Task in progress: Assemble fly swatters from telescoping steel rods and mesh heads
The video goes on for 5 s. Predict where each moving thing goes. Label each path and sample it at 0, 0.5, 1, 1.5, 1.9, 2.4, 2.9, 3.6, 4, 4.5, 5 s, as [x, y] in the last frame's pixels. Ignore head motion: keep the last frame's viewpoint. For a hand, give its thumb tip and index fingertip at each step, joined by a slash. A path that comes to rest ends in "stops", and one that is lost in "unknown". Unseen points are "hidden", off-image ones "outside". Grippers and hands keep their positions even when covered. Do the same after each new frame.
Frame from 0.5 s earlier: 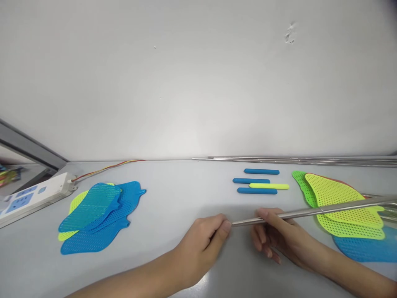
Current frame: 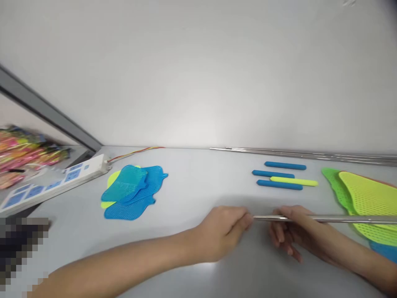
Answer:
telescoping steel rod: [329, 219] [303, 219] [306, 220] [328, 224] [328, 242] [335, 247] [342, 236] [341, 231] [341, 231] [341, 240] [340, 250]
left hand: [250, 216]/[245, 234] [257, 226]/[244, 240] [253, 224]/[248, 235] [256, 231]/[245, 239] [255, 234]/[246, 245] [259, 236]/[246, 248] [256, 222]/[251, 235] [253, 221]/[244, 237] [254, 220]/[247, 236] [253, 223]/[243, 238] [253, 223]/[241, 237]
right hand: [278, 208]/[282, 241] [279, 208]/[280, 240] [277, 209]/[280, 240] [276, 221]/[281, 250] [279, 230]/[275, 260] [270, 232]/[270, 263] [273, 218]/[270, 249] [274, 214]/[273, 246] [275, 213]/[273, 245] [274, 221]/[273, 250] [275, 230]/[272, 255]

